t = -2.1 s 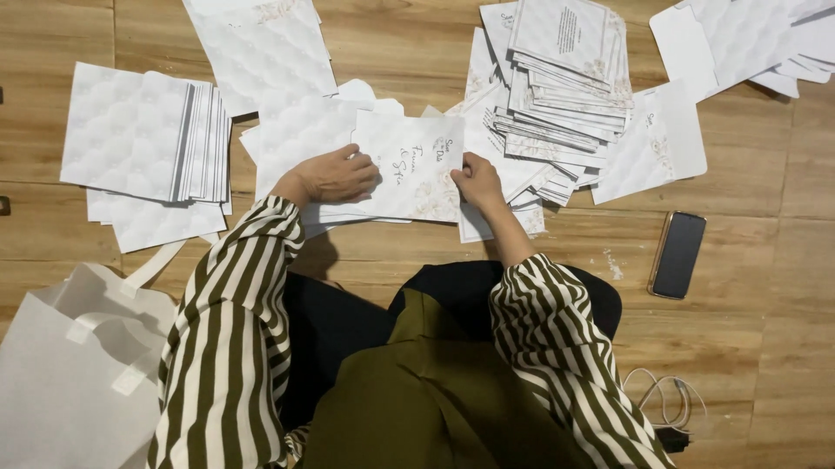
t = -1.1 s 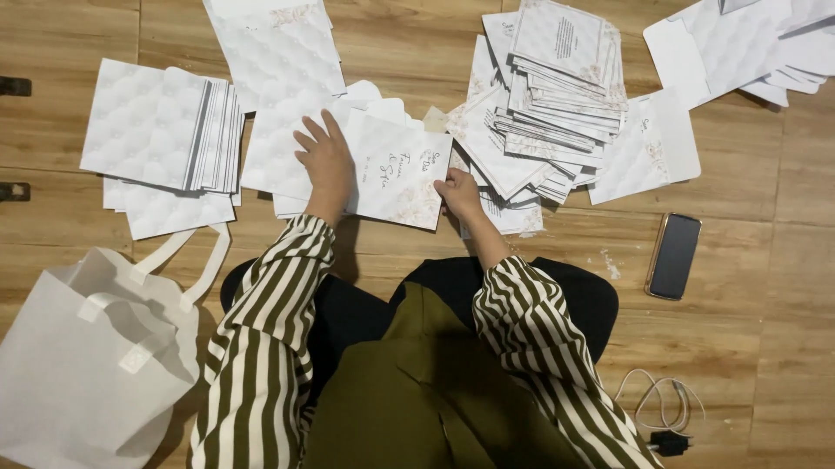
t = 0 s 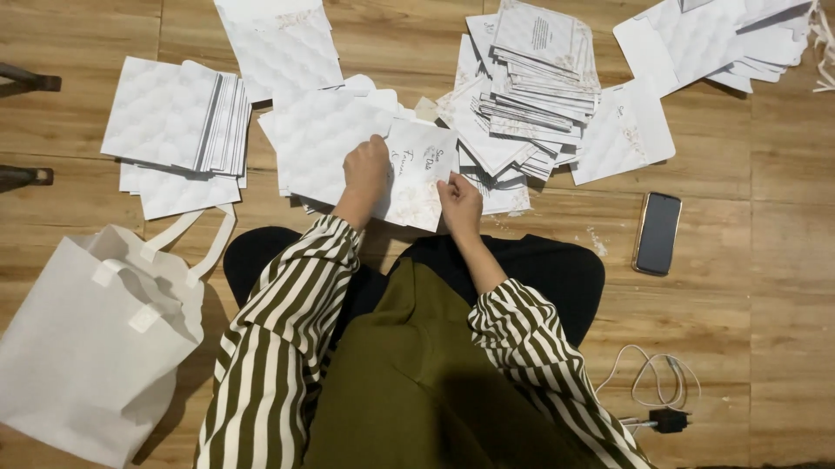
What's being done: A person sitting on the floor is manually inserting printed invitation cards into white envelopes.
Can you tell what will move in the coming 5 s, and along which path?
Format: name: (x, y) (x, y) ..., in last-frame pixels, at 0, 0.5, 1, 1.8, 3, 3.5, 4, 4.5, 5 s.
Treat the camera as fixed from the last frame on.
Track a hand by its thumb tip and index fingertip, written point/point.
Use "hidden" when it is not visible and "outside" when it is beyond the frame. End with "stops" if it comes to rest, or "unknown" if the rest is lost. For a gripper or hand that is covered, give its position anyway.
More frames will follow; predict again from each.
printed invitation card: (410, 175) (424, 185) (438, 185) (437, 183) hidden hidden hidden hidden hidden
white embossed envelope: (333, 146) (353, 156) (344, 153) (349, 161) (416, 164) (401, 154) (323, 73) (268, 35) (268, 35)
white embossed envelope: hidden hidden hidden hidden (418, 102) (484, 133) (484, 133) (443, 150) (409, 159)
left hand: (375, 158)/(377, 159) (394, 171)/(395, 170) (383, 168)/(386, 164) (382, 166)/(385, 165) (433, 174)/(419, 134) (358, 161)/(355, 160) (269, 88)/(264, 75) (364, 151)/(343, 125) (346, 167)/(345, 161)
right hand: (439, 185)/(442, 184) (456, 188)/(457, 186) (483, 194)/(483, 192) (482, 185)/(479, 178) (462, 181)/(458, 178) (498, 190)/(500, 181) (436, 230)/(433, 235) (470, 200)/(471, 201) (452, 235)/(451, 230)

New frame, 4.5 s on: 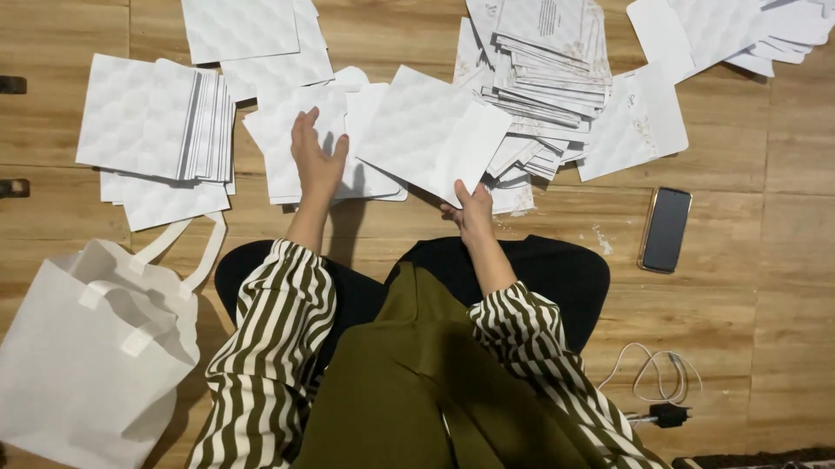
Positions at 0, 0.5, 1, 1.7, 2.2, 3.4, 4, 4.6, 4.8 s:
white embossed envelope: (428, 133) (393, 141) (306, 116) (293, 98) (292, 107) (291, 103) (287, 100) (331, 127) (334, 138)
printed invitation card: (543, 18) hidden hidden outside outside (467, 95) (407, 150) (477, 135) (459, 186)
left hand: (344, 137)/(317, 110) (327, 154)/(324, 146) (270, 153)/(250, 152) (349, 130)/(320, 96) (384, 138)/(355, 112) (299, 142)/(329, 125) (310, 131)/(332, 119) (358, 162)/(368, 159) (371, 166)/(372, 167)
right hand: (461, 182)/(462, 182) (444, 218)/(443, 212) (443, 211)/(443, 208) (465, 15)/outside (511, 71)/(506, 95) (494, 123)/(496, 114) (443, 168)/(442, 159) (497, 138)/(501, 123) (484, 165)/(488, 154)

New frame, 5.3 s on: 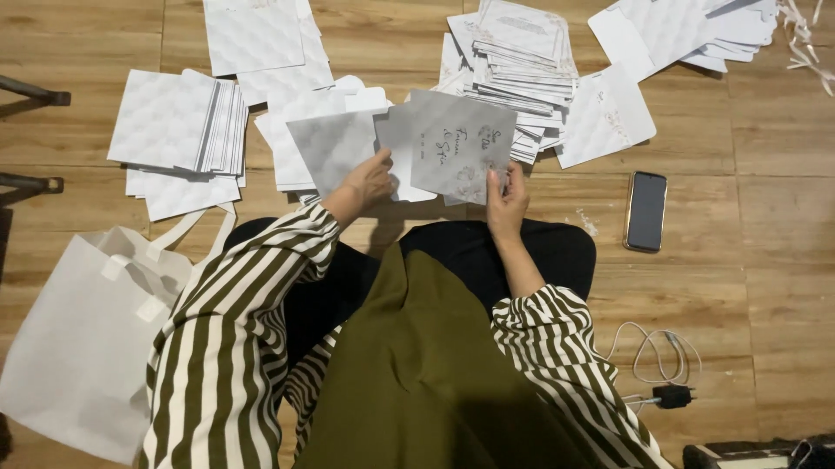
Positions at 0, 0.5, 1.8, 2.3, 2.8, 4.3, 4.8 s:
white embossed envelope: (339, 151) (346, 150) (370, 163) (368, 166) (393, 180) (394, 202) (399, 203)
printed invitation card: (462, 146) (428, 169) (433, 170) (429, 164) (429, 167) hidden hidden
left hand: (370, 183)/(380, 180) (367, 185)/(365, 185) (398, 193)/(398, 192) (408, 192)/(410, 190) (426, 202)/(428, 201) (420, 220)/(419, 225) (423, 220)/(422, 226)
right hand: (490, 173)/(496, 162) (461, 186)/(462, 176) (469, 185)/(472, 176) (458, 184)/(461, 181) (447, 192)/(449, 187) (399, 181)/(406, 180) (392, 174)/(394, 171)

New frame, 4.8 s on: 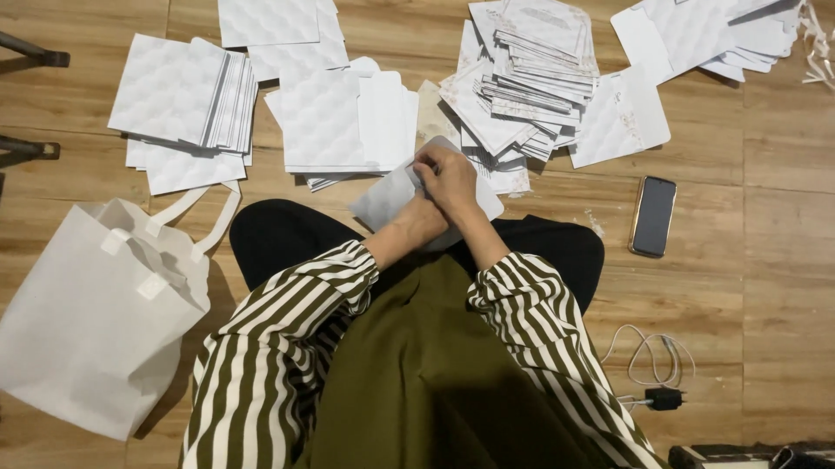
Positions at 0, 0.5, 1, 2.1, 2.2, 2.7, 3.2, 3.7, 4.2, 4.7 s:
white embossed envelope: (415, 195) (396, 182) (431, 169) (258, 21) stops
printed invitation card: hidden hidden hidden (531, 9) (531, 9) (535, 15) (537, 20) (513, 93) (504, 115) (513, 121)
left hand: (440, 214)/(438, 220) (413, 195)/(429, 192) (373, 166)/(349, 124) (299, 109)/(268, 87) (311, 116)/(288, 106) (318, 100)/(297, 79) (327, 105)/(314, 89) (337, 126)/(329, 106) (341, 151)/(333, 133) (433, 172)/(432, 163)
right hand: (417, 167)/(419, 163) (497, 165)/(508, 154) (439, 223)/(439, 230) (465, 176)/(467, 166) (487, 115)/(485, 113) (491, 45)/(546, 28) (519, 43)/(521, 36) (562, 132)/(562, 128) (518, 174)/(511, 176) (508, 165)/(500, 169)

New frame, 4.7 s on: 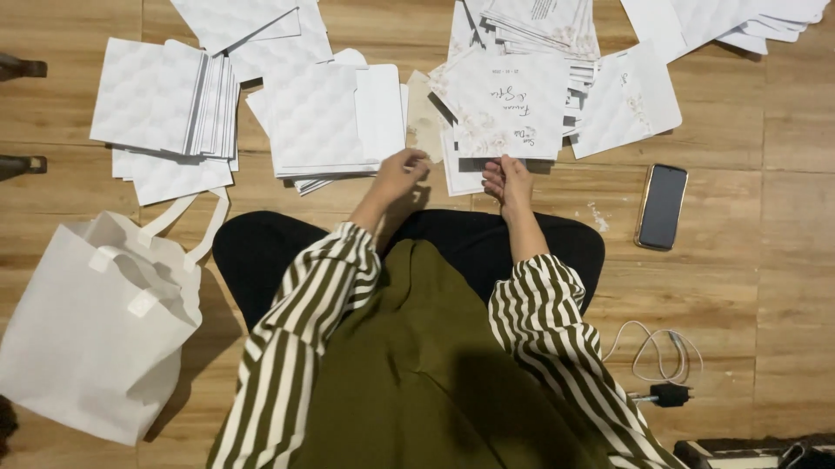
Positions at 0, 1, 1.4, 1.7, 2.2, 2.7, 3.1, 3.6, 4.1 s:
white embossed envelope: (324, 117) (324, 117) (315, 117) (294, 110) (359, 136) (347, 151) (351, 149) (362, 150) (392, 175)
printed invitation card: (511, 104) (520, 112) (527, 132) (525, 140) (515, 96) (453, 159) (439, 155) (447, 150) (429, 158)
left hand: (427, 168)/(425, 158) (365, 150)/(374, 134) (323, 143)/(355, 134) (319, 130)/(323, 133) (381, 170)/(380, 173) (382, 187)/(379, 189) (384, 192)/(382, 192) (398, 183)/(401, 184) (426, 202)/(428, 204)
right hand: (507, 155)/(499, 159) (519, 173)/(545, 166) (509, 170)/(550, 176) (522, 168)/(558, 177) (514, 162)/(534, 149) (496, 191)/(501, 196) (484, 177)/(484, 191) (488, 169)/(486, 173) (451, 191)/(453, 188)

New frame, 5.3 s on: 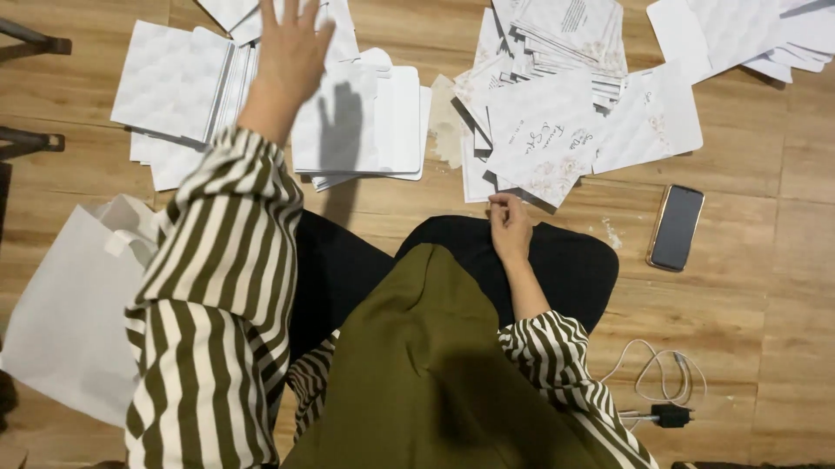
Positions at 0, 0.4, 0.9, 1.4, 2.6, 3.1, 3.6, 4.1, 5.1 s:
white embossed envelope: (344, 117) (344, 117) (344, 117) (344, 117) (316, 114) (346, 144) (343, 158) (366, 173) (314, 16)
printed invitation card: (543, 135) (543, 135) (537, 129) (481, 157) (483, 148) (479, 119) (449, 166) (437, 184) hidden
right hand: (494, 207)/(490, 201) (473, 189)/(473, 184) (535, 167)/(586, 160) (516, 189)/(525, 175) (504, 190)/(509, 184) (508, 156)/(519, 151) (492, 190)/(494, 178) (464, 207)/(465, 196) (503, 185)/(507, 182)

